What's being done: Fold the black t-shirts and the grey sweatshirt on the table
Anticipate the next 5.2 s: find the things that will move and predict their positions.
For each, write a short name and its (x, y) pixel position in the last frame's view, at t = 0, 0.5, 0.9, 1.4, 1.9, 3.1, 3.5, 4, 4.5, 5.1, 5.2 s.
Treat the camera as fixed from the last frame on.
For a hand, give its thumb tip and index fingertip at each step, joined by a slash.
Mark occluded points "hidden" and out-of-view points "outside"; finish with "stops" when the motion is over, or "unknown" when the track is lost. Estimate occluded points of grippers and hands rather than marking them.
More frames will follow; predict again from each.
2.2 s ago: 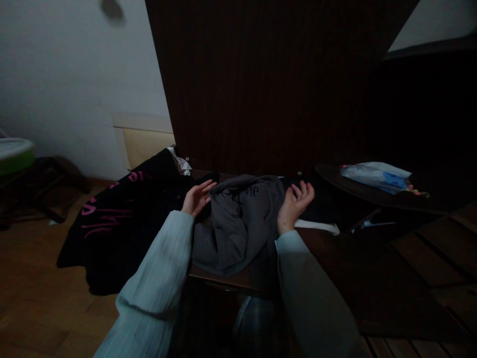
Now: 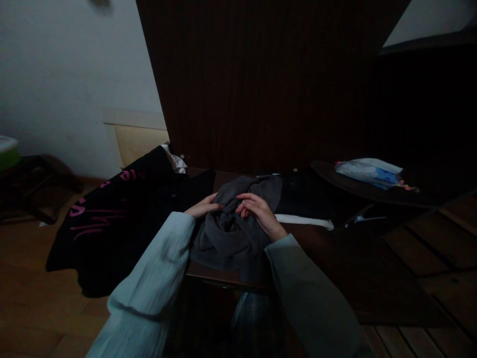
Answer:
grey printed shirt: (235, 227) (242, 238) (242, 246) (260, 220) (241, 251) (232, 234) (213, 247) (219, 249) (227, 245) stops
left hand: (224, 208)/(229, 199) (232, 229)/(239, 222) (203, 230)/(204, 226) (138, 156)/(146, 160) (153, 247)/(143, 252) (176, 179)/(174, 177) (147, 229)/(137, 232) (198, 203)/(195, 202) (218, 208)/(224, 204) (218, 209)/(220, 209) (216, 210)/(219, 210)
right hand: (244, 204)/(239, 200) (271, 226)/(272, 225) (312, 219)/(312, 215) (424, 174)/(435, 162) (365, 250)/(360, 246) (326, 204)/(326, 198) (304, 240)/(304, 240) (292, 245)/(295, 250) (307, 239)/(300, 231) (300, 235)/(298, 230) (302, 235)/(298, 229)

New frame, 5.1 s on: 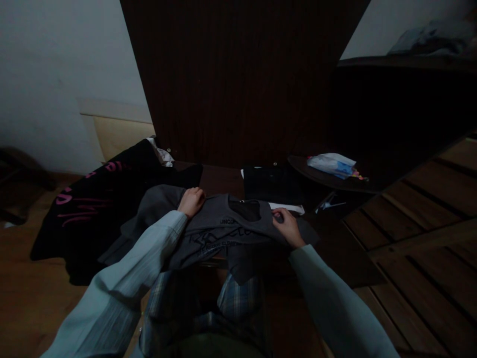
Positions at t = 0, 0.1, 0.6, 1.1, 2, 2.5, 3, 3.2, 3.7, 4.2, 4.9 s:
grey printed shirt: (215, 231) (214, 231) (210, 231) (209, 232) (210, 232) (211, 232) (208, 232) (208, 231) (207, 235) (211, 225) (232, 215)
left hand: (203, 199)/(205, 199) (202, 200)/(204, 200) (194, 193)/(196, 191) (200, 198)/(202, 197) (204, 197)/(201, 198) (194, 190)/(195, 190) (195, 201)/(208, 194) (203, 205)/(213, 201) (215, 212)/(217, 212) (212, 206)/(212, 208) (221, 227)/(227, 222)
right hand: (274, 218)/(273, 214) (275, 218)/(272, 213) (284, 215)/(285, 215) (284, 215)/(286, 213) (283, 214)/(284, 214) (293, 214)/(293, 211) (273, 202)/(278, 200) (235, 199)/(234, 194) (224, 209)/(220, 208) (209, 229)/(205, 230) (231, 220)/(227, 218)

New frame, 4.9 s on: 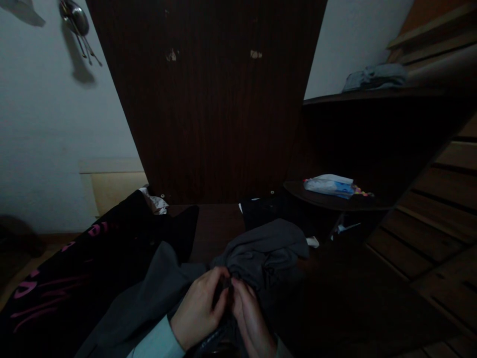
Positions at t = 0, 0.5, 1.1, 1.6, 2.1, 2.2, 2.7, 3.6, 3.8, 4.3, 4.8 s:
grey printed shirt: (235, 271) (234, 284) outside (236, 336) hidden hidden (227, 305) (226, 278) (228, 282) (226, 281) (226, 277)
left hand: (224, 291)/(231, 283) (222, 291)/(227, 293) (75, 312)/(94, 289) unknown
right hand: (235, 280)/(230, 275) (236, 301)/(232, 300) (420, 315)/(387, 294) unknown

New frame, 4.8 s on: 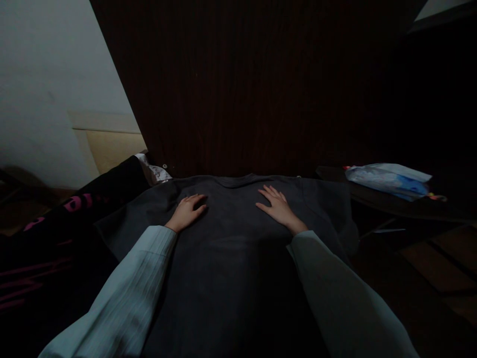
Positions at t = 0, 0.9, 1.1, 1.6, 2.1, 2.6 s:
grey printed shirt: (233, 266) (234, 269) (234, 270) (232, 272) (237, 273) (244, 274)
left hand: (205, 205)/(205, 195) (180, 203)/(185, 198) (147, 204)/(149, 193) (130, 225)/(118, 225) unknown
right hand: (257, 202)/(259, 189) (256, 202)/(257, 195) (256, 202)/(256, 195) (256, 202)/(257, 195) (258, 200)/(257, 195) (236, 202)/(233, 200)

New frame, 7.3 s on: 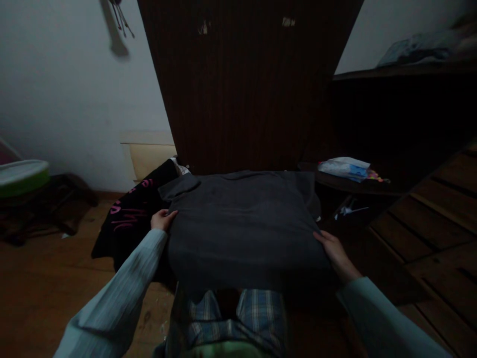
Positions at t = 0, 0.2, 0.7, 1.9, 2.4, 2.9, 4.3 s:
grey printed shirt: (244, 235) (242, 239) (242, 237) (241, 235) (235, 239) (236, 239) (240, 236)
left hand: (178, 213)/(171, 215) (176, 216)/(170, 218) (181, 238)/(180, 237) (165, 265)/(161, 269) unknown
right hand: (310, 235)/(307, 235) (309, 236)/(308, 236) (307, 235)/(307, 235) (310, 237)/(311, 238) (325, 262)/(326, 267) (319, 265)/(333, 275) (326, 267)/(327, 264)

